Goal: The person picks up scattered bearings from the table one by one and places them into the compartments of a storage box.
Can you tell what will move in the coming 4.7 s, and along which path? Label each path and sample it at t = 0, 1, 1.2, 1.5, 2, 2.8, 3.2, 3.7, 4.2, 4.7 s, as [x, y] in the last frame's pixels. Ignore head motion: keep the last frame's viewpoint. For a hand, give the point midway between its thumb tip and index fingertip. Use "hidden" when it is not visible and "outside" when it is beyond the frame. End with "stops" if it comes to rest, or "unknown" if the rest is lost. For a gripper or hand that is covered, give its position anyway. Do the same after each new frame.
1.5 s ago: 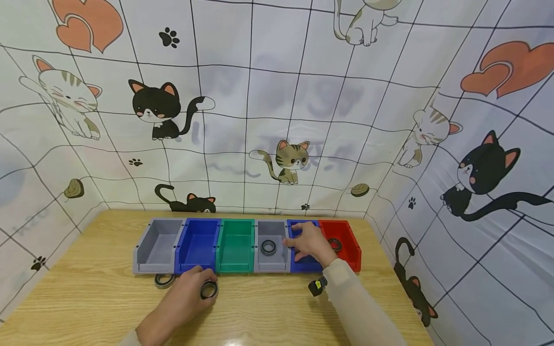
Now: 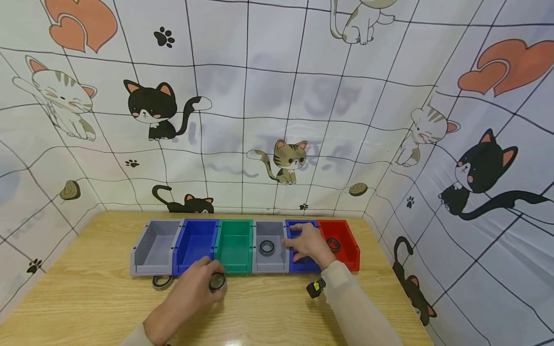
black and silver ring bearing: [217, 282] [232, 261] [233, 258] [236, 254] [237, 248] stops
left hand: [227, 285] [241, 266] [242, 262] [244, 257] [245, 251] [245, 247] [245, 248] [241, 250] [216, 258] [200, 297]

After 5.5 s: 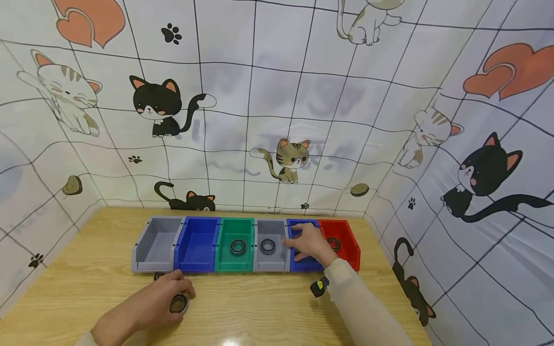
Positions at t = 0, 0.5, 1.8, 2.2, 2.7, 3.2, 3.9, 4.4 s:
black and silver ring bearing: [178, 304] [180, 303] [185, 286] [188, 276] [193, 259] [196, 251] [202, 247] [205, 245]
left hand: [192, 310] [191, 309] [197, 292] [200, 281] [204, 264] [207, 255] [212, 250] [213, 248]

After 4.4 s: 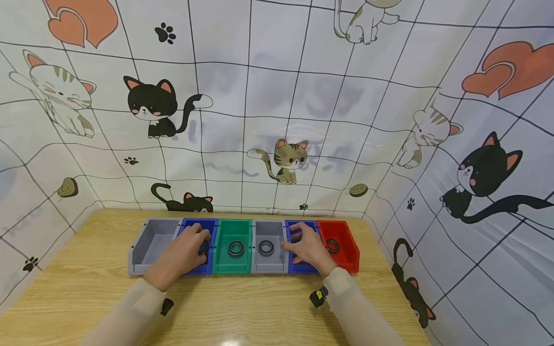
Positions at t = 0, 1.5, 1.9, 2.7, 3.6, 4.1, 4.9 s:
left hand: [210, 250] [207, 248] [201, 254] [175, 278] [167, 294] stops

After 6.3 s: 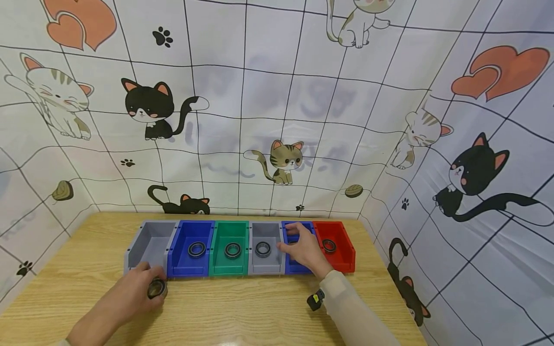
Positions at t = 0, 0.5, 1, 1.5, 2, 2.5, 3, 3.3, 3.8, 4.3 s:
black and silver ring bearing: [156, 288] [153, 279] [151, 270] [151, 262] [150, 256] [153, 250] [157, 248] stops
left hand: [167, 291] [164, 283] [161, 273] [161, 263] [159, 256] [160, 250] [165, 247] [166, 247] [164, 247] [161, 248]

